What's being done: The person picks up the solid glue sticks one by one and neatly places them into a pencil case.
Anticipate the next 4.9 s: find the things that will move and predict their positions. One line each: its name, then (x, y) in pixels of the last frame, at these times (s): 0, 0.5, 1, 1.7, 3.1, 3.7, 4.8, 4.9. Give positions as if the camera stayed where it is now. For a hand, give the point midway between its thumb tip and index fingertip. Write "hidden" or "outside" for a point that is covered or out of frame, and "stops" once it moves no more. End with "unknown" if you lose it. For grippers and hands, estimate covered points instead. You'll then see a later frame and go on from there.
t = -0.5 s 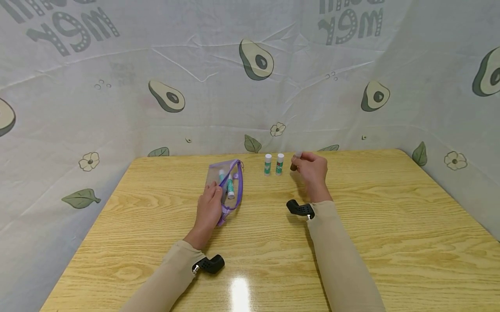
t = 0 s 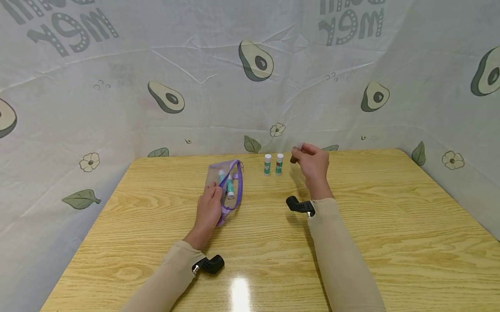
brown glue stick with translucent cap: (295, 155) (295, 149) (295, 144) (284, 143) (239, 158) (240, 162) (236, 180) (235, 180)
right hand: (300, 147) (299, 140) (299, 135) (288, 136) (242, 153) (243, 157) (238, 178) (238, 178)

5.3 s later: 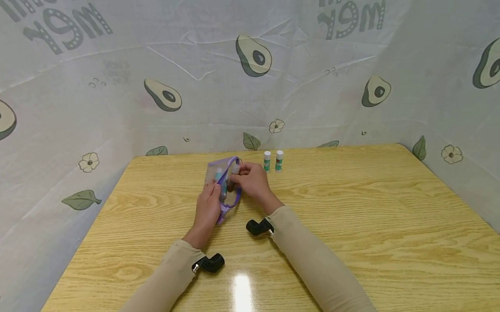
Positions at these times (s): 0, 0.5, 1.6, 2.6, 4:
right hand: (237, 175) (238, 179) (240, 168) (244, 144) (272, 133)

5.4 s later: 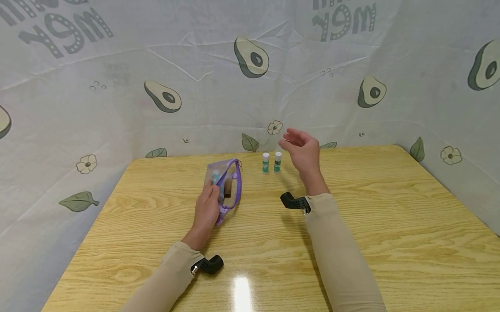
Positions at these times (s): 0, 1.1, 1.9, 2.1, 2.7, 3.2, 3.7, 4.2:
green glue stick with white cap: (277, 162) (277, 163) (278, 161) (278, 158) (279, 151) (280, 141) (280, 139) (274, 140)
right hand: (288, 136) (280, 158) (282, 158) (283, 155) (284, 148) (284, 137) (284, 135) (278, 137)

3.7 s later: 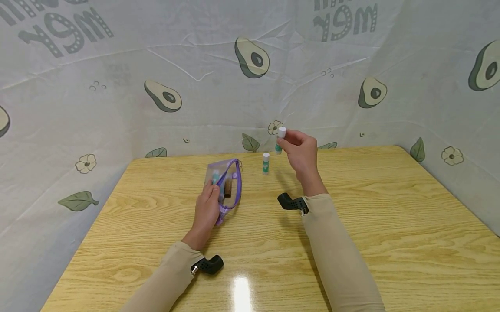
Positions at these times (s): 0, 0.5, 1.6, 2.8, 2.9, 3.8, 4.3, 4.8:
green glue stick with white cap: (280, 140) (275, 141) (247, 151) (242, 159) (241, 162) (236, 177) stops
right hand: (284, 135) (278, 137) (250, 147) (245, 155) (246, 158) (240, 174) stops

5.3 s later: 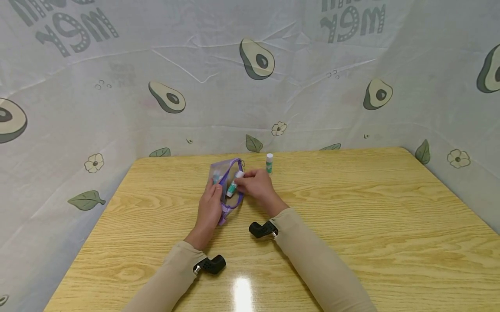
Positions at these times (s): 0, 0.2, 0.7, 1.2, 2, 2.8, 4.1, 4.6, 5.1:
right hand: (241, 179) (242, 182) (242, 182) (242, 175) (247, 153) (251, 147) (284, 133) stops

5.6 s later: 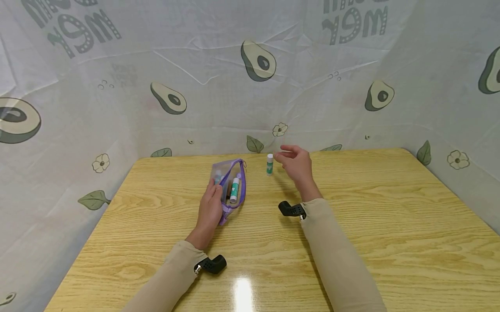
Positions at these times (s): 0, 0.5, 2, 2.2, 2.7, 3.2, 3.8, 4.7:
green glue stick with white cap: (270, 164) (270, 164) (266, 163) (265, 164) (258, 165) (243, 169) (241, 170) (237, 179)
right hand: (282, 149) (281, 151) (269, 158) (268, 159) (261, 160) (246, 165) (244, 166) (243, 174)

